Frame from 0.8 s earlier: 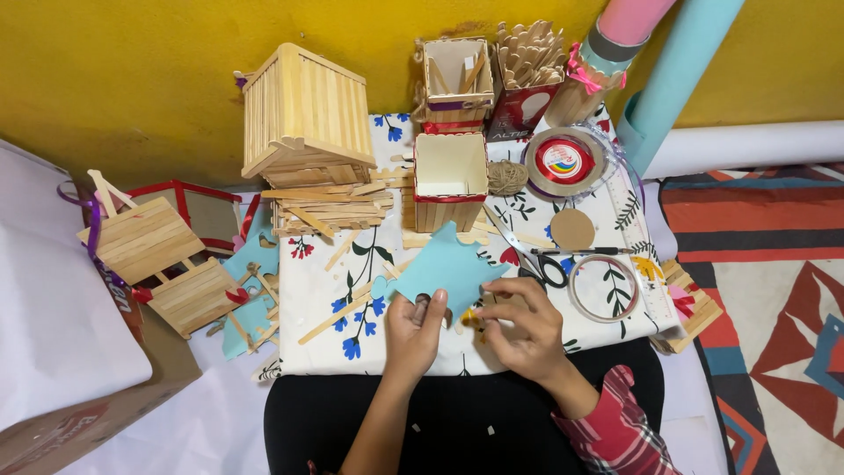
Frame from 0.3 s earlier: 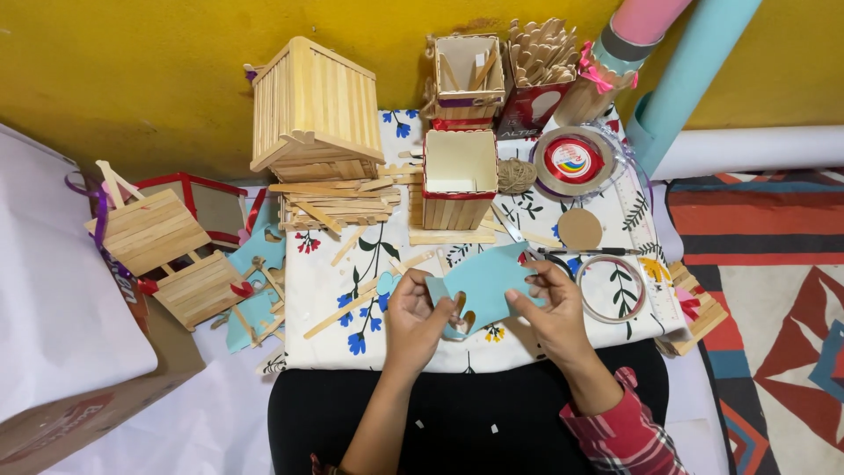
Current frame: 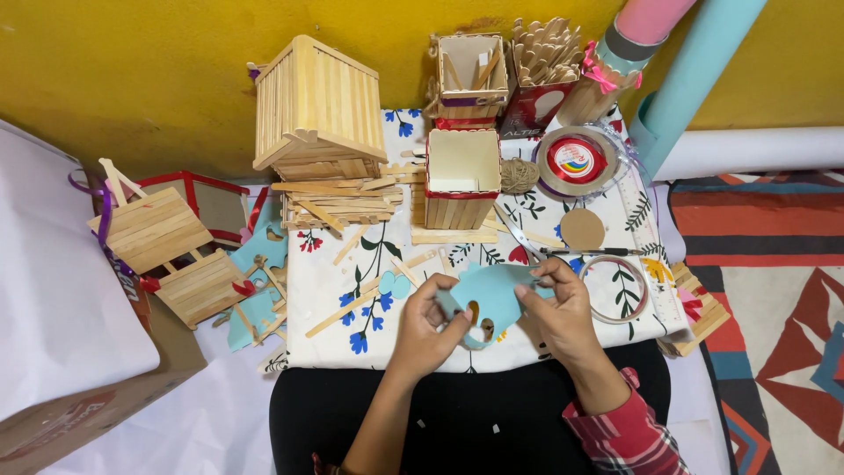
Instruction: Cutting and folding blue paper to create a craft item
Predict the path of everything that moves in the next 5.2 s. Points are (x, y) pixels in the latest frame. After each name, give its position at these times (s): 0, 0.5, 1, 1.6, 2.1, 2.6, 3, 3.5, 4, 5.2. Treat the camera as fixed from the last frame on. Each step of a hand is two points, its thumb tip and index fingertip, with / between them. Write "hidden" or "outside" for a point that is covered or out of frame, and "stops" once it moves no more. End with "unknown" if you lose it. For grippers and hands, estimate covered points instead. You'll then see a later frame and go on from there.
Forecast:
light blue paper with cutouts: (488, 298) (498, 288) (489, 264) (499, 285) (498, 316) (485, 317) (479, 315) (475, 317) (473, 315) (477, 325)
left hand: (469, 313)/(464, 293) (478, 304)/(474, 307) (473, 298)/(450, 260) (472, 304)/(470, 295) (479, 307)/(481, 302) (474, 300)/(478, 284) (472, 295)/(470, 282) (469, 291)/(468, 282) (472, 294)/(469, 284) (456, 284)/(475, 286)
right hand: (519, 289)/(535, 273) (525, 294)/(557, 240) (511, 294)/(515, 263) (512, 299)/(518, 270) (509, 305)/(514, 286) (503, 287)/(510, 263) (504, 291)/(508, 264) (505, 289)/(502, 275) (506, 291)/(503, 279) (502, 304)/(495, 307)

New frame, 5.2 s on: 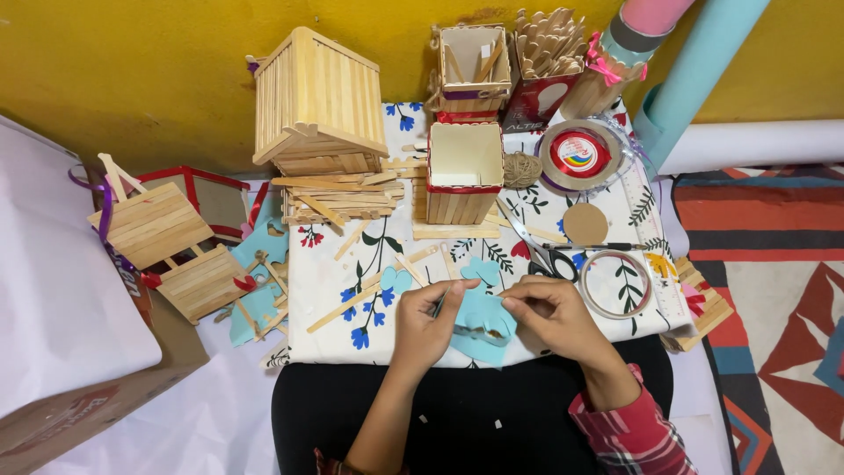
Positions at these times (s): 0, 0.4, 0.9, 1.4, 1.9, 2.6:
light blue paper with cutouts: (480, 326) (472, 316) (498, 274) (428, 265) (442, 264) (475, 261)
left hand: (459, 285)/(478, 287) (462, 287)/(463, 288) (499, 351)/(487, 300) (458, 283)/(456, 290) (461, 291)/(443, 263) (478, 308)/(469, 300)
right hand: (505, 305)/(498, 308) (511, 296)/(502, 296) (534, 278)/(535, 291) (483, 286)/(481, 269) (498, 291)/(486, 293) (501, 302)/(522, 273)

